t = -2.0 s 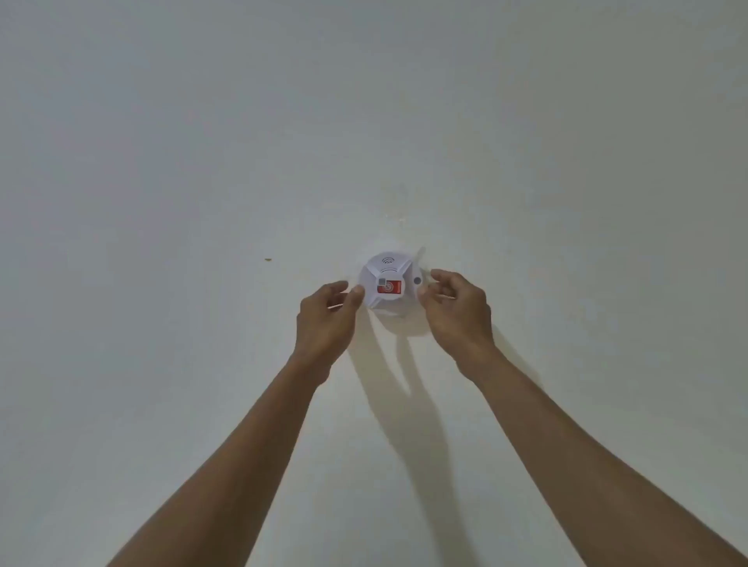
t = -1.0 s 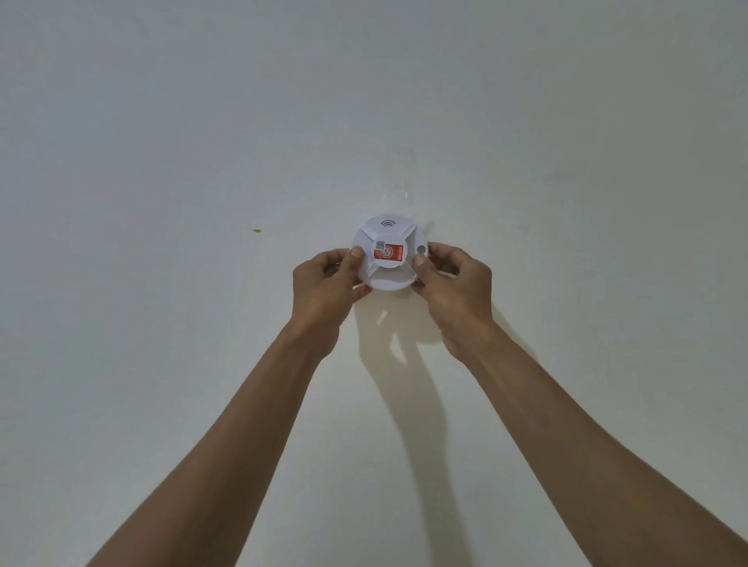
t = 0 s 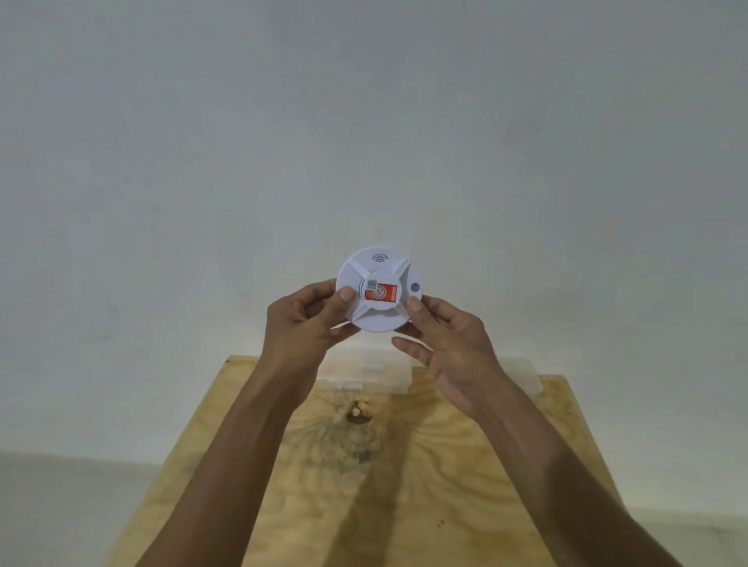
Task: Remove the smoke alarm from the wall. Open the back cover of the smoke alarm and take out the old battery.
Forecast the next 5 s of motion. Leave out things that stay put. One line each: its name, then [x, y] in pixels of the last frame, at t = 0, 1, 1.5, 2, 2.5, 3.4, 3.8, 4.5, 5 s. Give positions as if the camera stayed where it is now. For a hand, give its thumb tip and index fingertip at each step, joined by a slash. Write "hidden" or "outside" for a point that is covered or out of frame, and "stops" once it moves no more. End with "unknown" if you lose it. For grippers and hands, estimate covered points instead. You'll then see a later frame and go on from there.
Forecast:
round white smoke alarm: [379, 289] [377, 517] [397, 483] [389, 485] [387, 490] [385, 490] [382, 495] [389, 487] [388, 494]
white back cover plate: hidden hidden outside [383, 536] [383, 564] [366, 554] [360, 562] [431, 499] [434, 501]
left hand: [346, 291]/[351, 287] [390, 531]/[384, 483] [396, 522]/[386, 455] [388, 524]/[382, 451] [406, 545]/[385, 454] [403, 535]/[380, 454] [402, 536]/[383, 465] [410, 528]/[383, 448] [409, 527]/[393, 468]
right hand: [411, 302]/[400, 301] outside/[421, 469] [405, 544]/[414, 466] [391, 538]/[410, 461] [381, 499]/[390, 444] [383, 501]/[380, 454] [388, 501]/[371, 450] [434, 459]/[448, 436] [435, 463]/[449, 446]

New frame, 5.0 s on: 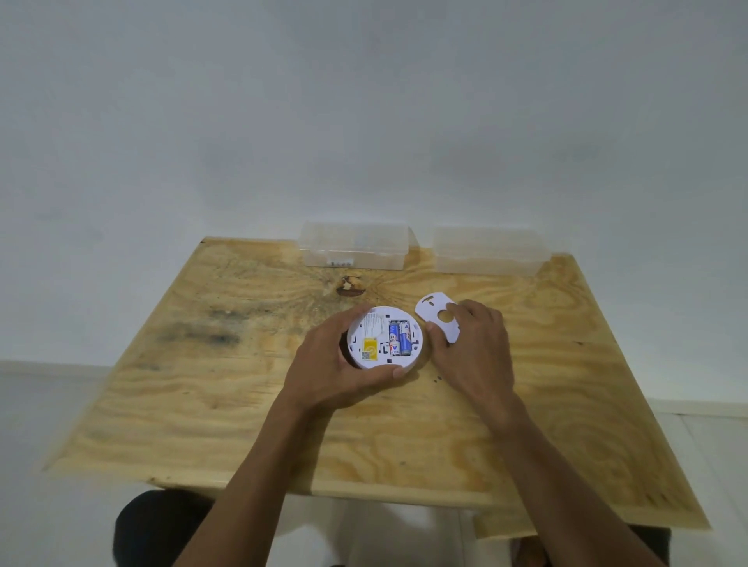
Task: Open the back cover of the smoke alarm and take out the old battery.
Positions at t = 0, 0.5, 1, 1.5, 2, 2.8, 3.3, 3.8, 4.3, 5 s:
round white smoke alarm: [385, 339] [377, 342] [373, 340] [374, 342] [382, 342] [378, 342] [370, 346] [378, 345] [403, 335] [403, 335]
blue AA battery: [394, 338] [394, 338] [393, 329] [405, 347] [437, 291] [428, 317] [418, 328] hidden hidden hidden
blue AA battery: [404, 338] [404, 338] [404, 338] [404, 338] [404, 338] [404, 338] [398, 344] [448, 332] hidden hidden
left hand: [407, 371]/[391, 311] [408, 372]/[399, 314] [410, 371]/[405, 314] [406, 371]/[386, 314] [399, 370]/[381, 310] [402, 371]/[391, 316] [403, 372]/[391, 315] [397, 372]/[375, 311] [445, 280]/[426, 251] [452, 270]/[448, 237]
right hand: [433, 327]/[448, 313] [395, 341]/[393, 323] [415, 359]/[399, 343] [395, 354]/[395, 340] [427, 290]/[410, 280] [402, 316]/[405, 322] [393, 319]/[399, 315] [436, 279]/[437, 306] [514, 261]/[513, 277] [532, 247]/[519, 267]

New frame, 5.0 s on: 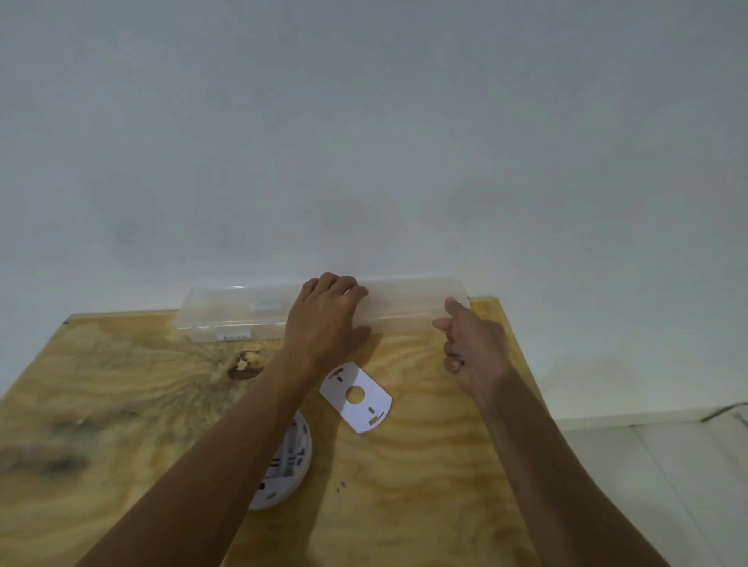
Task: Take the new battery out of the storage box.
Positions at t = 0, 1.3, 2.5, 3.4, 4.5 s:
blue AA battery: hidden [392, 290] [404, 306] stops
blue AA battery: hidden [398, 286] [409, 302] stops
clear plastic storage box: [403, 303] [415, 294] [411, 300] [408, 305] [380, 305]
left hand: [365, 332]/[358, 294] [353, 327]/[352, 252] [357, 335]/[355, 274] [358, 332]/[365, 318] [199, 345]/[203, 306]
right hand: [446, 302]/[436, 324] [390, 293]/[385, 282] [431, 267]/[429, 250] [446, 317]/[449, 319] [280, 313]/[270, 335]

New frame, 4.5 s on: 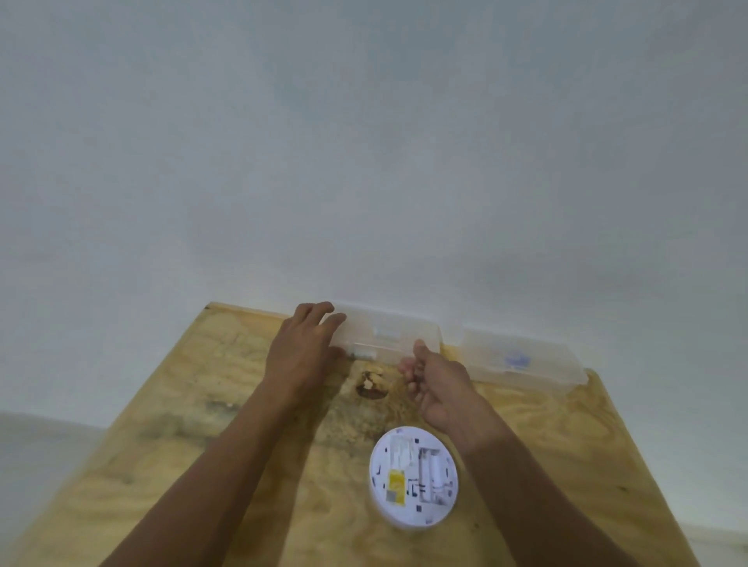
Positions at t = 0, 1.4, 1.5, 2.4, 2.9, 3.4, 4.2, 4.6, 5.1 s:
left hand: [327, 357]/[337, 321] [339, 344]/[334, 279] [343, 349]/[332, 279] [347, 352]/[338, 280] [317, 329]/[337, 268] [320, 335]/[334, 275] [353, 347]/[342, 336] [345, 356]/[344, 346] [359, 351]/[346, 316]
right hand: [414, 345]/[399, 362] [389, 348]/[379, 334] [385, 345]/[377, 337] [383, 329]/[372, 317] [341, 328]/[350, 349] [349, 303]/[365, 325] [412, 349]/[417, 332] [413, 351]/[420, 348] [485, 408]/[475, 443]

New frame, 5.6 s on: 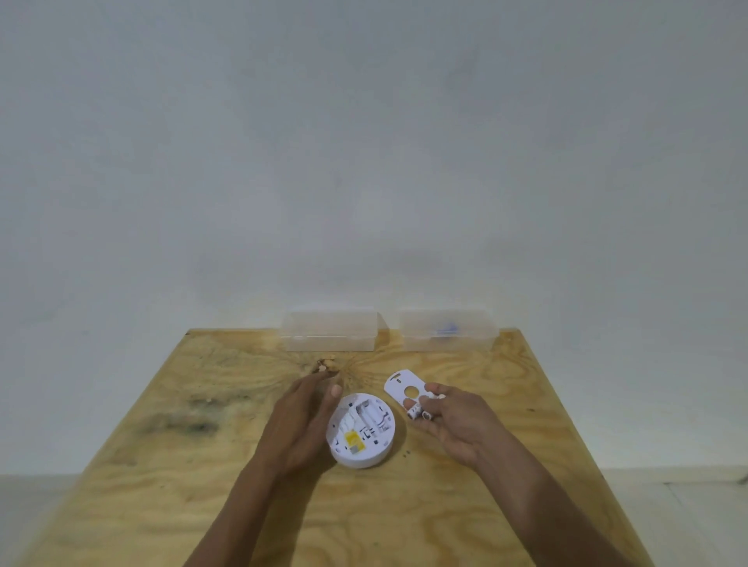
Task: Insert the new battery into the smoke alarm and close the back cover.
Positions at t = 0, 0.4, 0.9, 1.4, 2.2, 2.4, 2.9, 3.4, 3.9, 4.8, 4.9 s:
white AA battery: [415, 410] [412, 400] [368, 406] [362, 418] [362, 416] [363, 416] [362, 422] stops
white AA battery: [425, 415] hidden hidden hidden hidden hidden [419, 417] [369, 412] [370, 416] [369, 421] [370, 422]
left hand: [337, 388]/[336, 372] [384, 449]/[347, 398] [364, 454]/[351, 392] [365, 452]/[353, 399] [367, 450]/[347, 396] [368, 449]/[355, 394] [366, 452]/[351, 388] [368, 448]/[348, 391] stops
right hand: [417, 409]/[419, 393] [414, 391]/[412, 393] [366, 402]/[368, 394] [361, 435]/[360, 429] [351, 425]/[357, 422] [351, 417]/[365, 433] [410, 403]/[410, 382] [360, 395]/[365, 384] [360, 393]/[365, 396] [368, 415]/[366, 412] [368, 416]/[366, 413]

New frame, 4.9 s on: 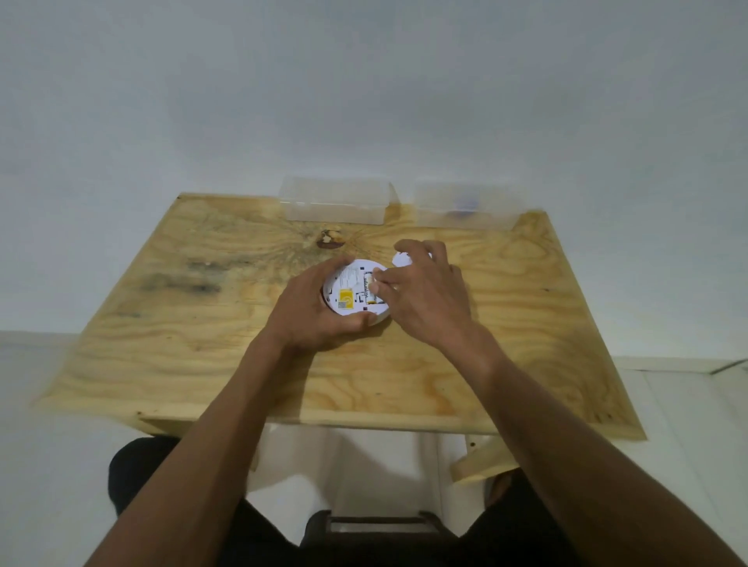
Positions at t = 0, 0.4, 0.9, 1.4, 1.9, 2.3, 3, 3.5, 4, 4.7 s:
white back cover plate: [408, 260] [416, 266] [413, 260] [383, 250] [360, 275] [354, 281] stops
right hand: [376, 282]/[374, 281] [409, 263]/[436, 251] [402, 278]/[422, 246] [390, 255]/[392, 231] [369, 300]/[362, 257] [363, 304]/[350, 271] [370, 306]/[356, 263] [370, 306]/[358, 264] [365, 304]/[345, 277] [368, 299]/[346, 284]

